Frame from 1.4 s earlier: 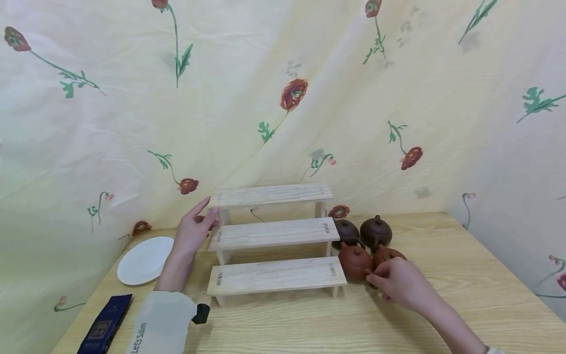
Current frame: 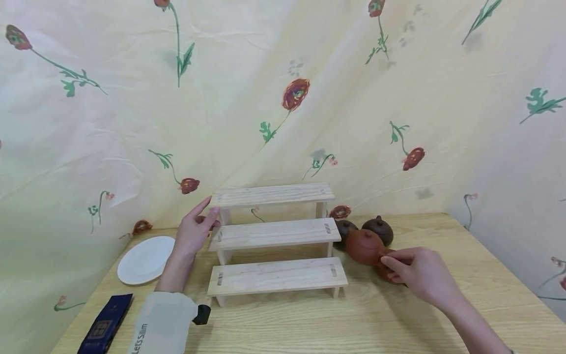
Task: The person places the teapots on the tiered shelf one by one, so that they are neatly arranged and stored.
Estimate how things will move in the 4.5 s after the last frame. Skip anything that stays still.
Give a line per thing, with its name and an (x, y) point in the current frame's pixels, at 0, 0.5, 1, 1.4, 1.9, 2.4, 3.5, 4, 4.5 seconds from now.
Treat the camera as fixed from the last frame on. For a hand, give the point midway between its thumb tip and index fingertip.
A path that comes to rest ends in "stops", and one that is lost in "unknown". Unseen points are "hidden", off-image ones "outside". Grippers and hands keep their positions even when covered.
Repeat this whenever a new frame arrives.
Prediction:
reddish-brown clay teapot with round lid knob: (364, 247) (373, 232) (360, 223) (347, 217) (336, 214) (325, 208) (275, 184) (252, 181) (234, 182)
right hand: (391, 262) (402, 247) (391, 233) (380, 223) (369, 218) (358, 212) (307, 183) (283, 178) (263, 179)

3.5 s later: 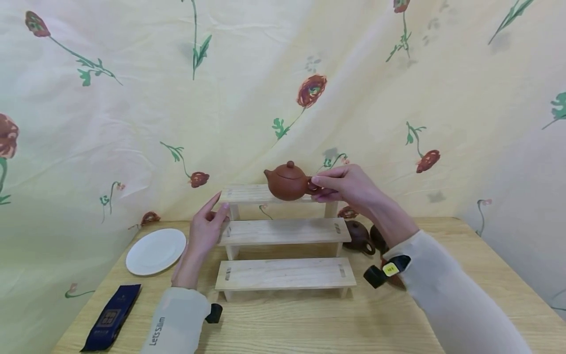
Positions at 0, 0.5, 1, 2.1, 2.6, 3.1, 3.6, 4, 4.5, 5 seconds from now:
reddish-brown clay teapot with round lid knob: (287, 182) (263, 178) (245, 179) (241, 184) stops
right hand: (320, 182) (295, 176) (275, 176) (269, 178) (266, 178) (267, 177) (285, 163) (328, 163) (364, 182) (392, 202)

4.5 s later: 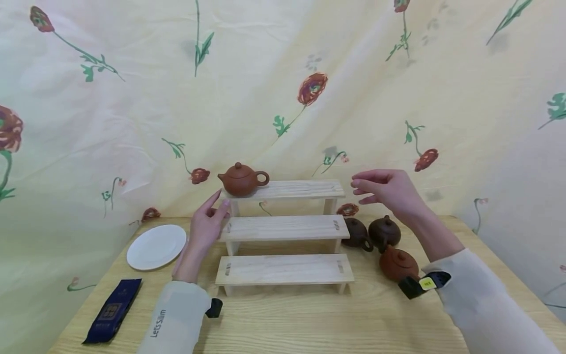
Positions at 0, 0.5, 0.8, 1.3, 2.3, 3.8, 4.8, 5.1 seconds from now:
reddish-brown clay teapot with flat lid: (399, 265) (399, 265) (399, 265) (399, 265) (399, 267) (402, 257) (391, 241) (385, 231)
right hand: (363, 180) (390, 199) (403, 217) (422, 251) (420, 282) (431, 272) (423, 248) (418, 237)

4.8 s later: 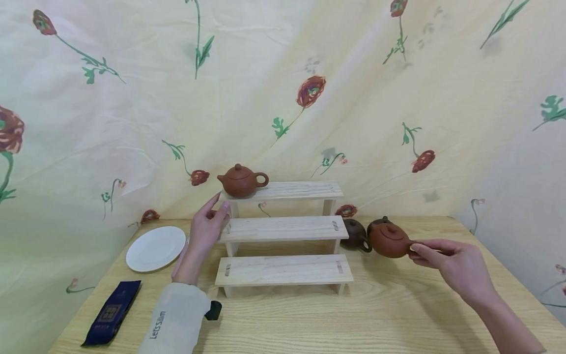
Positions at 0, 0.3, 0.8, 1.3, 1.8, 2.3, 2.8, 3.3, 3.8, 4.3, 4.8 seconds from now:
reddish-brown clay teapot with flat lid: (389, 240) (384, 231) (378, 217) (376, 204) (364, 185) (334, 174) (313, 175) stops
right hand: (421, 247) (416, 236) (410, 221) (410, 207) (396, 187) (365, 172) (343, 172) stops

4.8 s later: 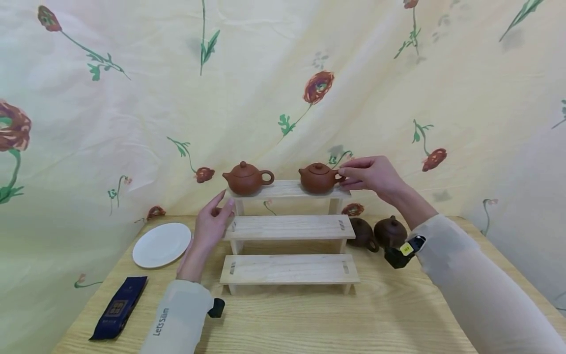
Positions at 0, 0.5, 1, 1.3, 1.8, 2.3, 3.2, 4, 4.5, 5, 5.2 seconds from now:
dark brown clay teapot: (360, 233) (360, 233) (360, 233) (360, 233) (360, 233) (360, 233) (369, 217) (379, 208) (372, 209) (340, 206) (325, 206)
left hand: (237, 194) (227, 198) (240, 226) stops
right hand: (350, 170) (389, 180) (403, 215) (395, 230) (383, 241) (376, 244) (390, 232) (407, 220) (403, 220) (373, 214) (358, 212)

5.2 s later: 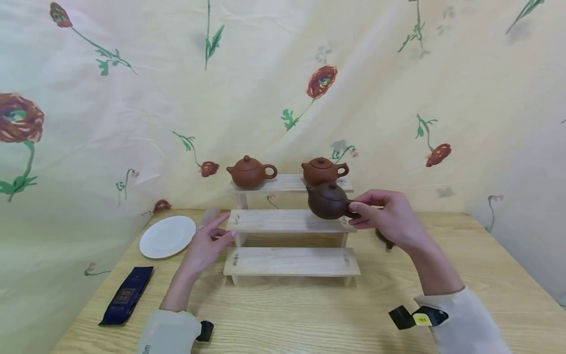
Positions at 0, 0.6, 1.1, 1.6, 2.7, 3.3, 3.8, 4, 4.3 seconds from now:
dark brown clay teapot: (327, 201) (291, 205) (270, 206) (259, 212) (250, 212) stops
right hand: (360, 207) (324, 205) (301, 203) (289, 208) (277, 207) (278, 207) (286, 201) (305, 193) (330, 189)

